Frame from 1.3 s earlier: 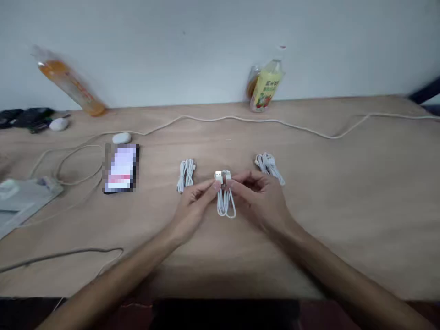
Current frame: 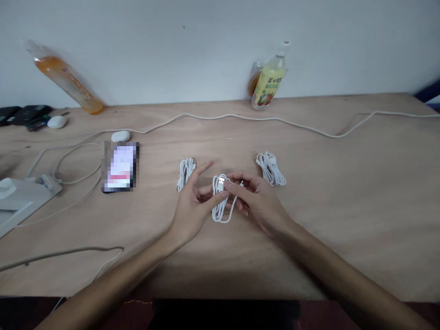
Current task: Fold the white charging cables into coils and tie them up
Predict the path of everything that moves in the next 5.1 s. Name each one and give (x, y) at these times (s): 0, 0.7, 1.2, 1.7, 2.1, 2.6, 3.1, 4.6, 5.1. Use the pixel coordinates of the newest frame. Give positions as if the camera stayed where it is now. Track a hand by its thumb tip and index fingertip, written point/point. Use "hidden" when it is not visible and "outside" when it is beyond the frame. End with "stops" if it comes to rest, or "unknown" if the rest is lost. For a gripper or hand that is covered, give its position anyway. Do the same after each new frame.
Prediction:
white USB charging cable: (223, 198) (228, 188) (225, 188) (225, 189) (225, 189) (225, 191) (232, 191) stops
left hand: (234, 191)/(214, 163) (228, 186)/(230, 183) (226, 184)/(223, 179) (224, 183)/(221, 180) (227, 187)/(219, 180) (223, 184)/(221, 177) (232, 193)/(230, 174) (230, 188)/(235, 181) (228, 191)/(229, 177)
right hand: (220, 181)/(219, 181) (229, 170)/(233, 175) (224, 179)/(226, 177) (226, 180)/(231, 178) (226, 180)/(231, 177) (224, 179)/(225, 178) (233, 173)/(232, 171) (235, 173)/(236, 177) (237, 172)/(236, 174)

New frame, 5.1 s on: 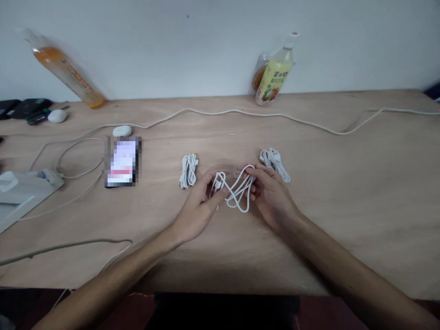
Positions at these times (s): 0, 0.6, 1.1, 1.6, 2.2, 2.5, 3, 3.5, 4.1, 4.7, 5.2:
white USB charging cable: (236, 190) (239, 188) (241, 187) (246, 181) (251, 175) (265, 170) (262, 168) (234, 187) (233, 194) (220, 179) (227, 182)
left hand: (232, 187)/(233, 173) (237, 186)/(237, 169) (239, 185)/(242, 176) (225, 181)/(228, 172) (224, 182)/(225, 195) (234, 193)/(232, 193) (225, 177)/(226, 188) (217, 164)/(211, 190) (238, 188)/(209, 183) (222, 172)/(206, 174) (221, 171)/(215, 170)
right hand: (241, 168)/(240, 170) (247, 166)/(246, 167) (248, 167)/(243, 170) (261, 160)/(259, 165) (273, 153)/(267, 159) (288, 148)/(277, 157) (293, 144)/(283, 153) (246, 168)/(238, 181) (237, 175)/(237, 186) (234, 168)/(232, 166) (232, 167)/(234, 173)

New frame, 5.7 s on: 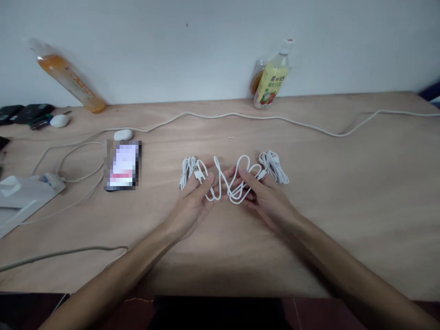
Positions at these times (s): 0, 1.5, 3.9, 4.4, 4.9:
white USB charging cable: (229, 182) (231, 198) (232, 194) (232, 195) (230, 190)
left hand: (220, 174)/(220, 155) (232, 181)/(243, 171) (245, 210)/(247, 193) (244, 211)/(248, 191) (245, 207)/(249, 180)
right hand: (234, 167)/(237, 184) (221, 186)/(230, 198) unknown

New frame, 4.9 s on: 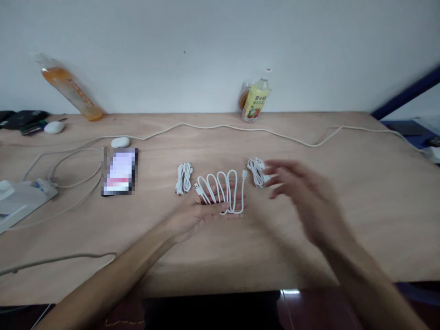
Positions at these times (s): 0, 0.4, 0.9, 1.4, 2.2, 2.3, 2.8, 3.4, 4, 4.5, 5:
left hand: (235, 206)/(238, 183) (226, 192)/(231, 183) (221, 187)/(226, 184) (223, 191)/(227, 186) (219, 188)/(226, 188) (219, 188)/(225, 187) (216, 185)/(228, 184) (221, 185)/(230, 177) (227, 189)/(233, 181) (229, 190)/(230, 180) (226, 182)/(236, 193)
right hand: (264, 170)/(257, 166) (216, 186)/(208, 188) (220, 182)/(210, 186) (224, 182)/(214, 186) (223, 183)/(215, 187) (223, 184)/(216, 189) (223, 185)/(217, 189) (222, 189)/(216, 190) (218, 194)/(212, 199) (217, 194)/(213, 202) (224, 183)/(210, 196)

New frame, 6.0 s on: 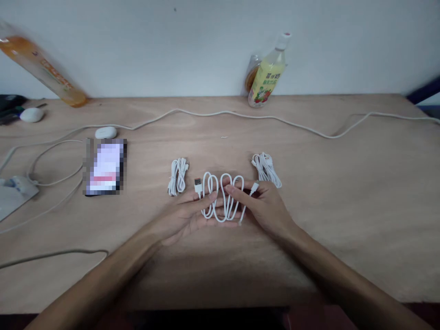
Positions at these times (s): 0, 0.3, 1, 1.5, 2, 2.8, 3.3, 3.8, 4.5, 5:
left hand: (224, 196)/(232, 186) (226, 194)/(232, 182) (223, 191)/(232, 184) (223, 193)/(230, 190) (223, 192)/(231, 186) (224, 194)/(231, 186) (223, 195)/(232, 186) (223, 195)/(231, 187) (210, 175)/(231, 175) (210, 180)/(233, 177)
right hand: (223, 187)/(223, 198) (220, 193)/(215, 202) (221, 190)/(211, 198) (220, 193)/(211, 197) (221, 191)/(212, 199) (222, 192)/(218, 208) (222, 195)/(215, 207) (222, 193)/(219, 208) (231, 178)/(218, 193) (230, 180)/(224, 197)

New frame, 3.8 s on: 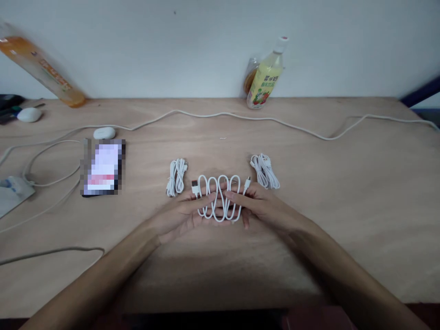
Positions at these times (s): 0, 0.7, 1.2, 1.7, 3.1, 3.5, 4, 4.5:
left hand: (221, 196)/(230, 188) (208, 176)/(230, 175) (209, 180)/(232, 177) (195, 166)/(232, 177) (225, 210)/(232, 183) (226, 211)/(231, 194) (220, 201)/(229, 187) (209, 179)/(230, 178)
right hand: (220, 194)/(218, 209) (230, 179)/(217, 193) (228, 181)/(223, 198) (228, 181)/(222, 197) (219, 194)/(217, 204) (219, 195)/(221, 206) stops

